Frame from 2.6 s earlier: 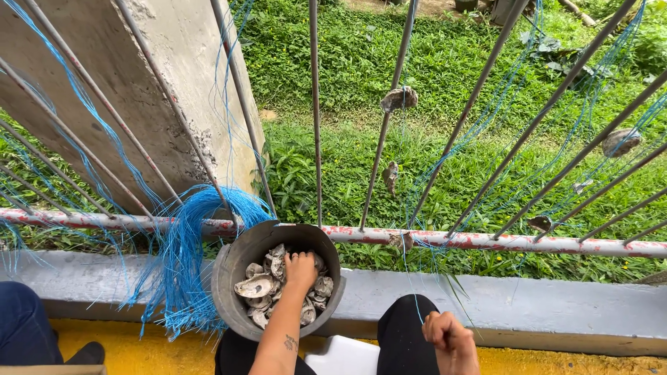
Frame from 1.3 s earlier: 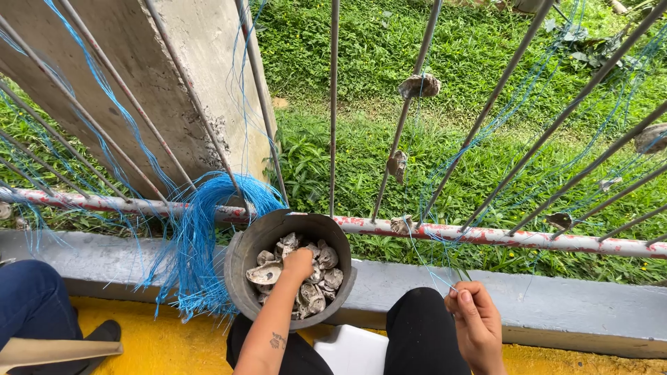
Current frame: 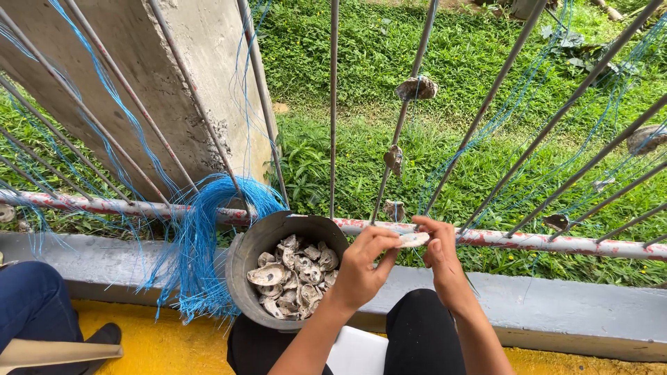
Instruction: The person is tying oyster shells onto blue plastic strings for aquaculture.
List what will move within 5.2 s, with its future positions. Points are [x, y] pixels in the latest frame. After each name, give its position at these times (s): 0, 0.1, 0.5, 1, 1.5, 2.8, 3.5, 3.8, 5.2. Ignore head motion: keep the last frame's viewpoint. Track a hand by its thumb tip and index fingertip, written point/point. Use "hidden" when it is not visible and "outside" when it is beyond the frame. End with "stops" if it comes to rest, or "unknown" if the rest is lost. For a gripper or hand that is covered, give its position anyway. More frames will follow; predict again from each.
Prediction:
small whitish oyster shell: [413, 240] [415, 251] [420, 273] [402, 272] [401, 296] [386, 257] [389, 244] [395, 245] [417, 327]
blue string strung with shells: [409, 229] [409, 236] [407, 251] [414, 266] [416, 277] [403, 238] [408, 234] [408, 235] [422, 293]
left hand: [396, 249]/[396, 241] [397, 260]/[401, 252] [412, 282]/[406, 277] [407, 272]/[394, 264] [406, 293]/[395, 272] [395, 259]/[394, 245] [398, 247]/[400, 232] [402, 246]/[402, 233] [426, 333]/[424, 324]
right hand: [428, 241]/[420, 225] [419, 249]/[411, 240] [421, 257]/[417, 257] [422, 268]/[418, 267] [427, 268]/[422, 265] [415, 243]/[407, 238] [416, 248]/[410, 240] [400, 264]/[406, 238] [410, 374]/[398, 362]

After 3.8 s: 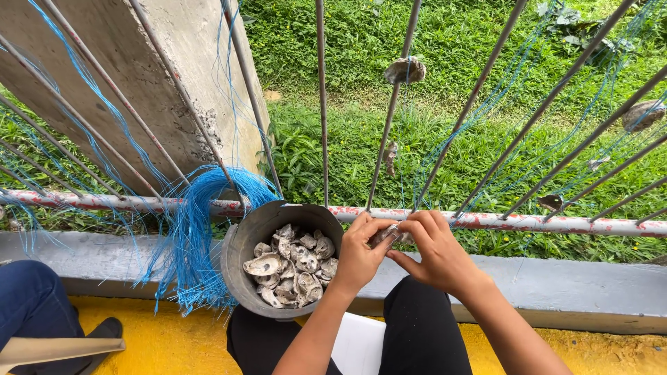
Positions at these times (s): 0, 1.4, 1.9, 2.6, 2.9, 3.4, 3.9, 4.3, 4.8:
small whitish oyster shell: [388, 234] [412, 316] [412, 331] [400, 315] [399, 272] [388, 272] [403, 290] [411, 286] [404, 284]
large oval oyster shell with dark spot: [262, 265] [262, 265] [262, 265] [262, 265] [262, 265] [262, 265] [262, 265] [262, 265] [276, 254]
blue string strung with shells: [401, 224] [416, 281] [414, 300] [405, 276] [409, 278] [395, 281] [408, 264] [409, 261] [406, 259]
left hand: [395, 236]/[395, 223] [420, 321]/[418, 312] [419, 332]/[416, 322] [413, 299]/[420, 296] [406, 248]/[413, 251] [392, 242]/[399, 244] [330, 240]/[329, 235] [296, 258]/[286, 232] [275, 253]/[272, 238]
right hand: [393, 254]/[399, 227] [405, 363]/[393, 351] [408, 371]/[399, 368] [418, 356]/[406, 356] [426, 316]/[411, 318] [416, 300]/[403, 308] [421, 309]/[414, 308] [425, 306]/[418, 304] [413, 292]/[407, 290]

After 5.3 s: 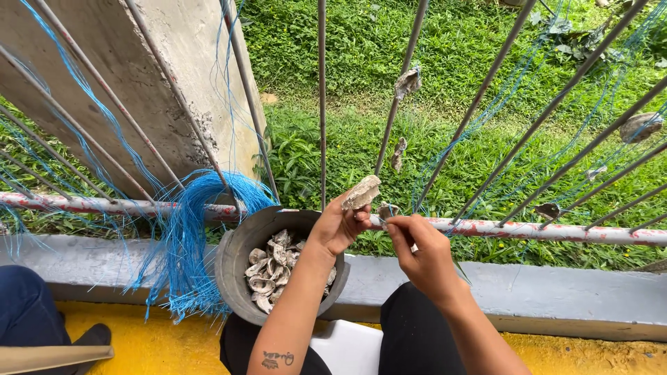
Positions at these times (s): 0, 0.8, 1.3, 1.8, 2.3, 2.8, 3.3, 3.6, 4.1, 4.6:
small whitish oyster shell: [389, 213] hidden hidden [371, 283] [382, 245] [386, 235] hidden hidden hidden [379, 249]
large oval oyster shell with dark spot: [361, 193] [387, 232] [410, 331] [405, 322] [435, 252] [443, 244] [448, 256] [451, 247] [447, 247] [444, 246]
blue string strung with shells: [382, 220] [388, 233] [386, 259] [391, 265] [420, 219] [424, 201] [429, 198] [435, 199] [428, 205] [427, 212]
left hand: [351, 193]/[365, 189] [373, 224]/[369, 219] [392, 262]/[410, 257] [393, 271]/[396, 268] [416, 210]/[406, 211] [419, 185]/[416, 195] [430, 210]/[427, 201] [433, 209]/[431, 201] [424, 206]/[429, 196] [423, 205]/[422, 207]
right hand: [391, 227]/[392, 221] [376, 248]/[383, 233] [377, 298]/[380, 293] [386, 301]/[389, 296] [427, 234]/[431, 227] [436, 216]/[435, 209] [436, 201]/[439, 194] [442, 194]/[439, 192] [435, 207]/[440, 187] [435, 218]/[434, 208]

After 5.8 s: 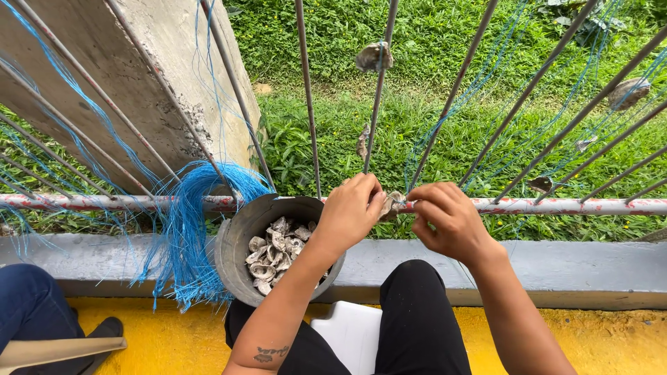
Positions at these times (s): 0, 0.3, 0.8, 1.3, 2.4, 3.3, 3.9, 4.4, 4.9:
small whitish oyster shell: [380, 237] [383, 238] [393, 239] [394, 238] [385, 237] hidden hidden hidden hidden
large oval oyster shell with dark spot: [391, 203] [396, 220] [410, 238] [402, 217] [400, 217] [399, 195] [396, 247] [414, 247] [391, 238]
blue string strung with shells: [402, 201] [400, 205] [412, 197] [408, 202] [408, 199] [420, 201] [393, 221] [390, 232] [356, 239]
left hand: [383, 193]/[376, 192] [396, 199]/[394, 204] [405, 206]/[405, 206] [402, 202]/[402, 203] [398, 195]/[398, 198] [401, 215]/[397, 214] [390, 223]/[386, 221] [389, 231]/[387, 232] [380, 267]/[381, 264]
right hand: [419, 211]/[418, 206] [406, 221]/[403, 213] [416, 204]/[415, 193] [409, 208]/[409, 194] [410, 208]/[411, 197] [423, 194]/[427, 194] [401, 234]/[397, 218] [408, 238]/[408, 236] [408, 208]/[397, 192]

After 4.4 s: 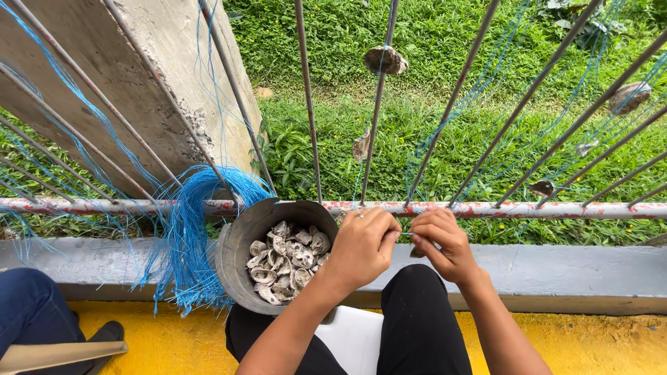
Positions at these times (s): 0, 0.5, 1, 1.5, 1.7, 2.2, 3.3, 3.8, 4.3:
large oval oyster shell with dark spot: [419, 249] [396, 241] [375, 233] [354, 225] stops
blue string strung with shells: [404, 231] [366, 239] [345, 166] stops
long blue plastic string: hidden [394, 26] [398, 34] outside outside [431, 28] [523, 64] [513, 105] [501, 153]
left hand: [394, 233]/[392, 233] [383, 269]/[385, 266] [376, 261]/[382, 255] [381, 268]/[387, 261] [377, 276]/[380, 269] [339, 274]/[340, 270] [309, 244]/[304, 234] [307, 249]/[304, 239] [314, 186]/[313, 173]
right hand: [412, 240]/[413, 238] [412, 210]/[402, 194] [392, 37]/[383, 17] outside outside [434, 46]/[425, 55] [619, 284]/[615, 271] unknown

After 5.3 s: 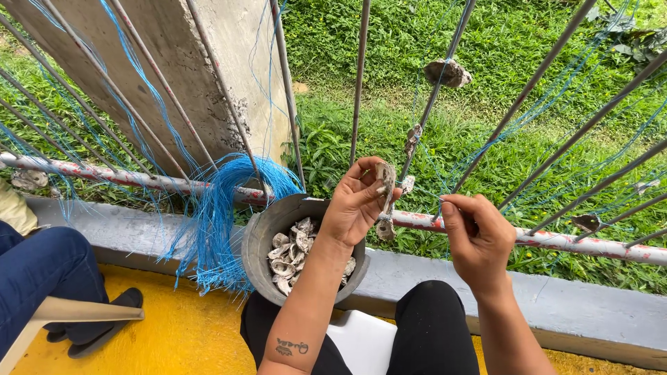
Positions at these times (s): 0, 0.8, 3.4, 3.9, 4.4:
rough grey oyster shell: [387, 182] [437, 189] [435, 80] [441, 70] [437, 73]
long blue plastic string: [441, 187] [403, 186] hidden hidden [561, 98]
left hand: [379, 183]/[380, 161] [423, 185]/[424, 162] [436, 87]/[433, 71] [444, 77]/[442, 65] [440, 79]/[437, 71]
right hand: [446, 204]/[447, 200] [416, 199]/[419, 178] unknown

